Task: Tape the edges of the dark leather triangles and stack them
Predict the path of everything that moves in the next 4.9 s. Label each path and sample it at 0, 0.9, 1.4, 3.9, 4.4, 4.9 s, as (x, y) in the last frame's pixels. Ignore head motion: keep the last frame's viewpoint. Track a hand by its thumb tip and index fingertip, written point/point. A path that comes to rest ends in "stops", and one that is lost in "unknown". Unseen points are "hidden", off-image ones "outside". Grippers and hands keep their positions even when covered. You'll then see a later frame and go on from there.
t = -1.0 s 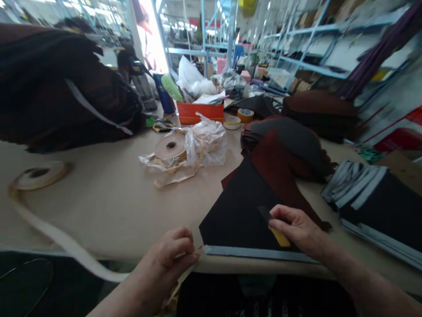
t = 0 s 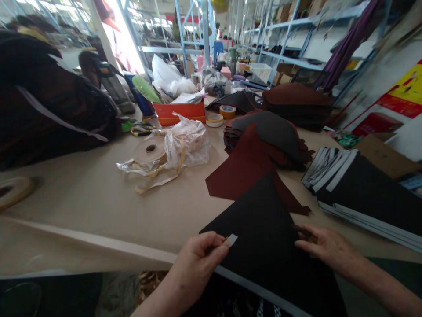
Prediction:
yellow-handled knife: (302, 232) (270, 186) (277, 164) (274, 173) (275, 173) (240, 207)
dark leather triangle: (267, 245) (261, 237) stops
strip of pale tape: (138, 249) (242, 215) (239, 201) (193, 259) (188, 262) (152, 280)
left hand: (229, 245)/(224, 259) (229, 234)/(222, 250) (218, 225)/(210, 243) unknown
right hand: (299, 239)/(295, 233) (265, 195)/(269, 196) (272, 172)/(272, 174) (271, 177)/(271, 172) (271, 178)/(272, 172) (232, 211)/(234, 215)

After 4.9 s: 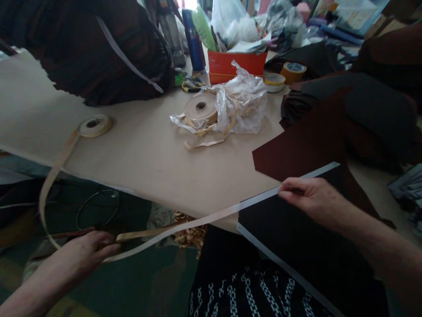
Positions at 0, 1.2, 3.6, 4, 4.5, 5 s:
yellow-handled knife: (293, 190) (251, 228) (331, 192) (294, 185) (373, 169) outside
dark leather triangle: (309, 141) (309, 141) (307, 152) (307, 153) (305, 148) (390, 209)
strip of pale tape: (194, 224) (155, 219) (232, 179) (246, 195) (246, 187) (240, 192)
left hand: (122, 242)/(117, 248) (230, 209)/(225, 213) (237, 189)/(229, 187) (247, 200)/(241, 208) (245, 194)/(242, 200) (241, 199)/(238, 204)
right hand: (282, 192)/(281, 196) (247, 217)/(238, 199) (335, 196)/(327, 187) (308, 185)/(301, 185) (390, 179)/(368, 178) outside

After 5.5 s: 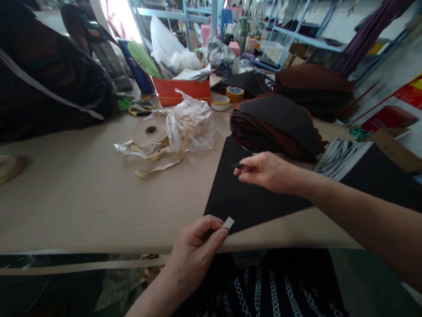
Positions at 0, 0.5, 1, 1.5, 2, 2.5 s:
yellow-handled knife: (241, 166) (281, 209) (322, 193) (322, 192) (319, 192) (307, 182)
strip of pale tape: (228, 224) (265, 224) (284, 211) (282, 210) stops
left hand: (225, 230)/(224, 240) (264, 230)/(261, 242) (262, 226)/(249, 238) (257, 221)/(241, 236) (256, 220)/(242, 234) (256, 219)/(243, 232)
right hand: (240, 178)/(236, 178) (271, 224)/(273, 227) (320, 198)/(321, 202) (320, 197)/(319, 202) (317, 197)/(315, 195) (301, 187)/(301, 189)

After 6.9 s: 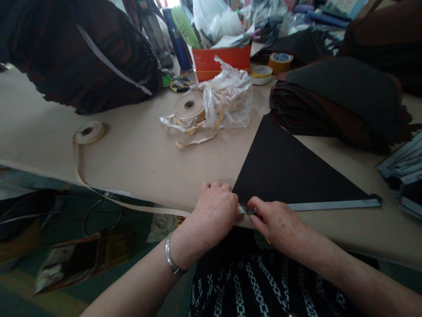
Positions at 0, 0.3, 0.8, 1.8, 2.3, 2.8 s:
yellow-handled knife: (256, 217) (253, 216) (260, 222) (359, 249) (336, 219) (305, 189)
dark leather triangle: (290, 169) (290, 169) (290, 169) (293, 215) (303, 224) (303, 224)
strip of pale tape: (175, 212) (176, 215) (173, 217) (253, 208) (284, 217) (277, 202)
left hand: (239, 208)/(231, 212) (234, 208)/(232, 215) (237, 221)/(232, 230) (251, 207)/(242, 214) (286, 218)/(271, 222) (267, 210)/(258, 218)
right hand: (254, 216)/(252, 218) (253, 216)/(252, 218) (258, 215)/(260, 218) (351, 255)/(356, 263) (319, 229)/(308, 219) (298, 196)/(306, 201)

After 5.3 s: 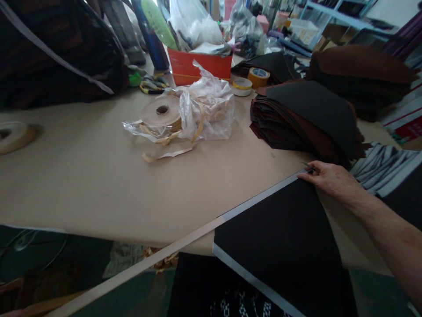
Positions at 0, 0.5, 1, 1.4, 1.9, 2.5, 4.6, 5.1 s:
yellow-handled knife: (311, 169) (310, 169) (267, 196) (231, 212) (234, 241) (229, 250) outside (311, 117)
dark leather triangle: (287, 247) (287, 247) (287, 247) (287, 247) (287, 247) (287, 247) outside outside
dark leather triangle: (313, 107) (313, 107) (313, 107) (313, 107) (313, 107) (313, 107) (313, 107) (313, 97)
strip of pale tape: (188, 239) (185, 242) (161, 253) (198, 239) (117, 261) (118, 258) hidden hidden
right hand: (298, 174)/(305, 170) (299, 177)/(306, 172) (256, 203)/(260, 204) (221, 220)/(225, 217) (227, 234)/(220, 230) (221, 238)/(211, 218) outside (315, 117)/(311, 119)

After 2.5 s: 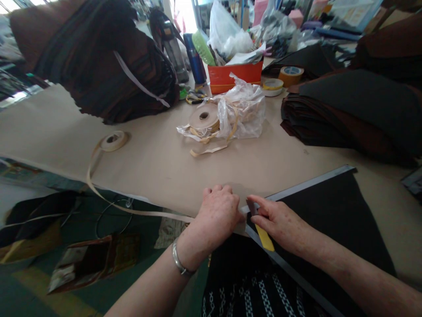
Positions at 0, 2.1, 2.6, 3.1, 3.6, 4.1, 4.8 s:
yellow-handled knife: (261, 229) outside (355, 108) (342, 134) (337, 209) (325, 209) outside
dark leather triangle: (326, 229) outside outside stops
dark leather triangle: (363, 101) (363, 101) (359, 86) (343, 80) (302, 170) stops
strip of pale tape: (181, 217) hidden hidden (239, 186) (288, 212) (306, 222) (335, 217)
right hand: (254, 217)/(244, 202) outside (360, 108)/(355, 111) (352, 136)/(340, 133) (322, 215)/(307, 204) (317, 222)/(322, 227) (404, 232)/(407, 239)

